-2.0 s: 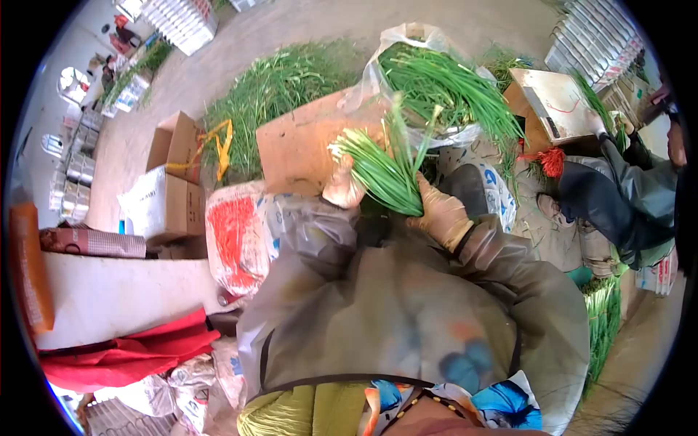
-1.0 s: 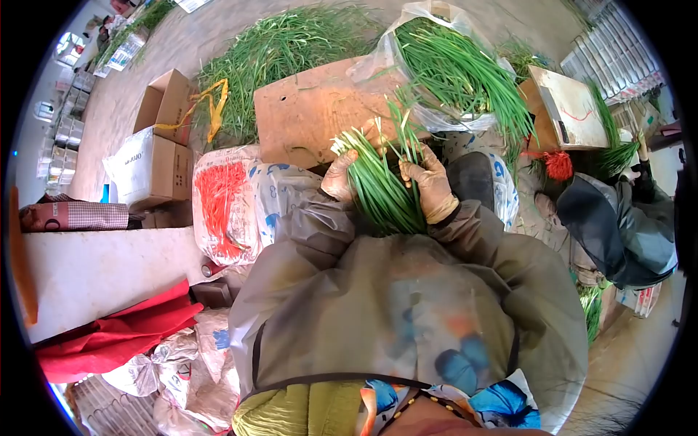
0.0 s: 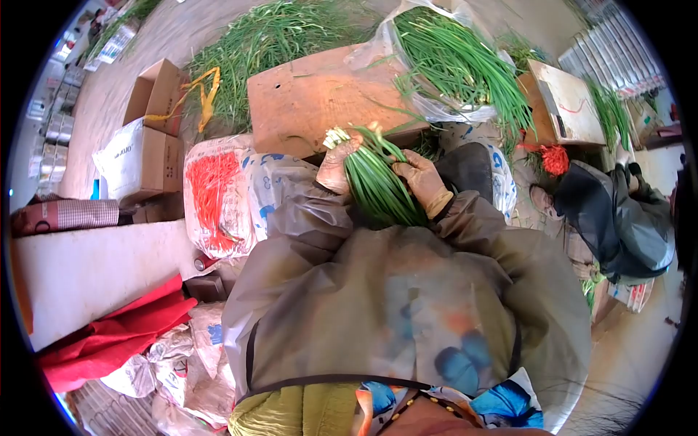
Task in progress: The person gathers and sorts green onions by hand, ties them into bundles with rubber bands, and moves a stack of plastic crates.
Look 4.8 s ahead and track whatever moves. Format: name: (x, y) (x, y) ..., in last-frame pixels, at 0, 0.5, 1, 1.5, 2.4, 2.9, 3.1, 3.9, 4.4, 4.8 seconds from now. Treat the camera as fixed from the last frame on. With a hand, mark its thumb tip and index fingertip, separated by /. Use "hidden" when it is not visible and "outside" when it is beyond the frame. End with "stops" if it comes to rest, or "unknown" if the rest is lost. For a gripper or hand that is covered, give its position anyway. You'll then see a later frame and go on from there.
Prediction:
bunch of green onions: (380, 183) (348, 184) (383, 155) (391, 162) (374, 171) (368, 179) (369, 180) (297, 117) (302, 145) (304, 113)
left hand: (357, 141)/(361, 135) (223, 153)/(218, 146) (337, 80)/(322, 56) (377, 116)/(397, 106) (369, 126)/(382, 111) (353, 123)/(371, 109) (353, 125)/(372, 114) (387, 154)/(398, 147) (334, 125)/(326, 116) (243, 130)/(231, 118)
right hand: (395, 163)/(390, 159) (454, 119)/(455, 110) (410, 116)/(418, 70) (398, 162)/(398, 147) (350, 81)/(345, 70) (322, 69)/(318, 65) (344, 97)/(350, 96) (447, 112)/(447, 101) (351, 156)/(342, 117) (318, 135)/(322, 132)

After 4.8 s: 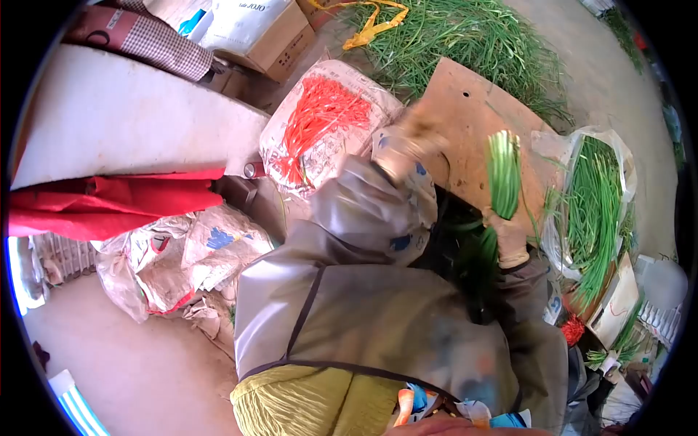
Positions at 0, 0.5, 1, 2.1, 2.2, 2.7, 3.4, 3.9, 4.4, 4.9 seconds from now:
bunch of green onions: (503, 191) (466, 180) (566, 182) (545, 203) (537, 203) (489, 134) (479, 147) stops
red tie band: hidden hidden (508, 98) (487, 131) (490, 135) (541, 147) stops
bunch of green onions: hidden hidden hidden hidden hidden hidden hidden (593, 202) (591, 216) (572, 218)
left hand: (443, 143)/(433, 109) (362, 98)/(357, 99) (467, 114)/(468, 111) (469, 134)/(463, 131) (459, 127)/(454, 125) (488, 131)/(483, 124) (511, 193)/(518, 184) (576, 201)/(575, 190) (595, 192)/(594, 182) (567, 174)/(568, 174)
right hand: (488, 210)/(491, 207) (472, 188)/(476, 176) (560, 192)/(561, 186) (536, 211)/(542, 209) (533, 207)/(541, 200) (489, 141)/(504, 139) (607, 203)/(620, 211) (589, 225)/(607, 204) (602, 195)/(615, 176) (618, 193)/(619, 181)

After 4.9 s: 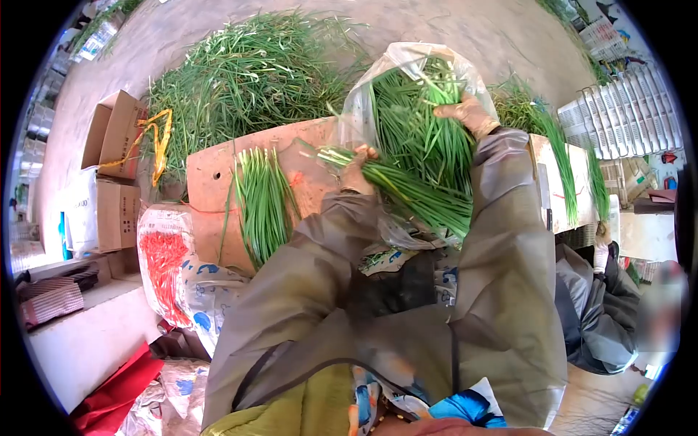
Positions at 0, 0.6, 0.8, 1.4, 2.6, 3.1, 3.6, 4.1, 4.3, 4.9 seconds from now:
bunch of green onions: (406, 187) (393, 238) (378, 282) (270, 330) (269, 386) (310, 404) outside (280, 411) (262, 363) (315, 280)
left hand: (362, 150)/(363, 149) (351, 185)/(378, 187) (362, 226)/(377, 228) (263, 334)/(284, 301) (265, 385)/(295, 381) (290, 384)/(301, 364) (274, 357)/(258, 312) (295, 373)/(316, 345) (243, 306)/(254, 296) (286, 255)/(280, 244)
right hand: (436, 112)/(437, 91) (387, 252)/(386, 217) (374, 288)/(378, 261) (340, 276)/(334, 277) (376, 307)/(395, 269) (340, 334)/(329, 322) (351, 377)/(343, 354) (260, 352)/(256, 309) (259, 342)/(257, 304) (317, 267)/(323, 255)

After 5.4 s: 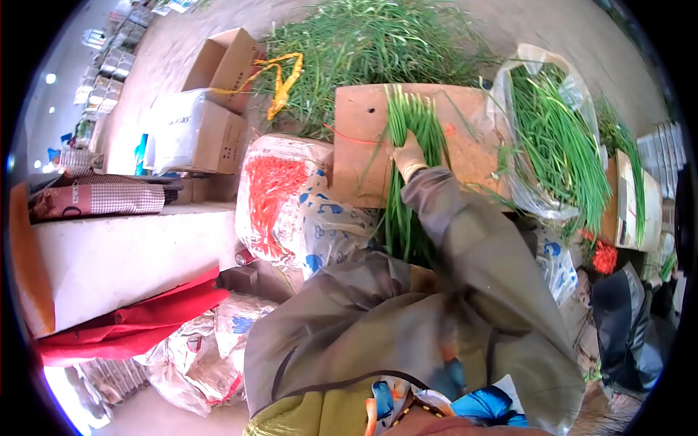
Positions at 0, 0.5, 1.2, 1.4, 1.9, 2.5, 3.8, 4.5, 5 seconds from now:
bunch of green onions: hidden hidden hidden hidden (597, 91) (582, 138) (635, 192) (533, 141) (516, 143)
left hand: (440, 299)/(443, 297) (482, 252)/(483, 252) (488, 219)/(488, 203) (495, 215)/(495, 201) (517, 177)/(518, 164) (589, 140)/(582, 119) (567, 176)/(542, 120) (533, 126)/(562, 134) (528, 142)/(539, 143)
right hand: (392, 143)/(400, 135) (502, 121)/(508, 108) (537, 104)/(544, 80) (542, 112)/(546, 88) (591, 90)/(602, 75) (579, 139)/(594, 103) (636, 167)/(634, 148) (581, 169)/(571, 140) (565, 185)/(559, 151)

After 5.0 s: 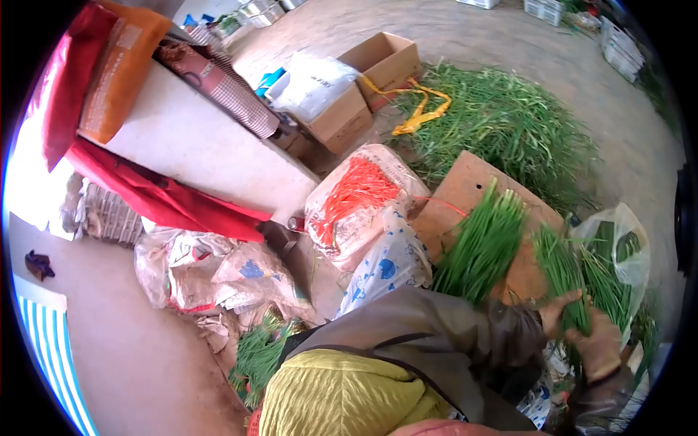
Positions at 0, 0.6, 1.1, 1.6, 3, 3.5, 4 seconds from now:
bunch of green onions: (567, 281) (512, 370) (462, 346) (461, 358) (449, 325) (440, 325) (439, 326)
left hand: (576, 287)/(584, 293) (456, 380)/(469, 375) (400, 363)/(420, 355) (402, 371)/(418, 363) (397, 342)/(417, 319) (389, 332)/(408, 309) (389, 329)/(411, 312)
right hand: (581, 335)/(593, 306) (582, 376)/(585, 365) outside/(593, 424) (534, 352)/(543, 355) (522, 368)/(538, 363) (546, 370)/(549, 369) (532, 366)/(539, 363)

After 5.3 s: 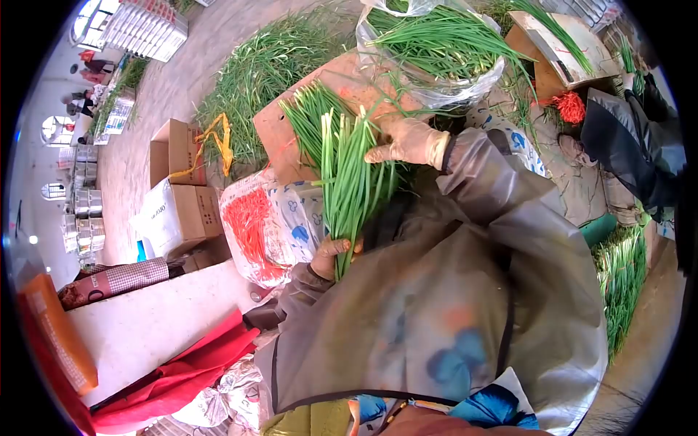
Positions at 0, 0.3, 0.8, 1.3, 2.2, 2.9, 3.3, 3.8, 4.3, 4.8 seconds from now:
bunch of green onions: (349, 187) (350, 194) (357, 191) (375, 204) (320, 188) (420, 95) (385, 169) (379, 168) (340, 118) (341, 78)
left hand: (348, 244)/(357, 244) (350, 259)/(357, 244) (361, 252)/(355, 214) (350, 263)/(351, 230) (332, 250)/(336, 232) (335, 168)/(332, 142) (338, 139)/(359, 116) (361, 140)/(379, 124) (319, 95)/(326, 88) (320, 52)/(323, 50)
right hand: (371, 158)/(368, 131) (421, 90)/(411, 95) (391, 145)/(392, 132) (401, 176)/(369, 157) (421, 127)/(414, 134) (422, 123)/(411, 112) (411, 172)/(396, 161) (337, 104)/(325, 77) (384, 65)/(375, 61) (357, 77)/(351, 55)

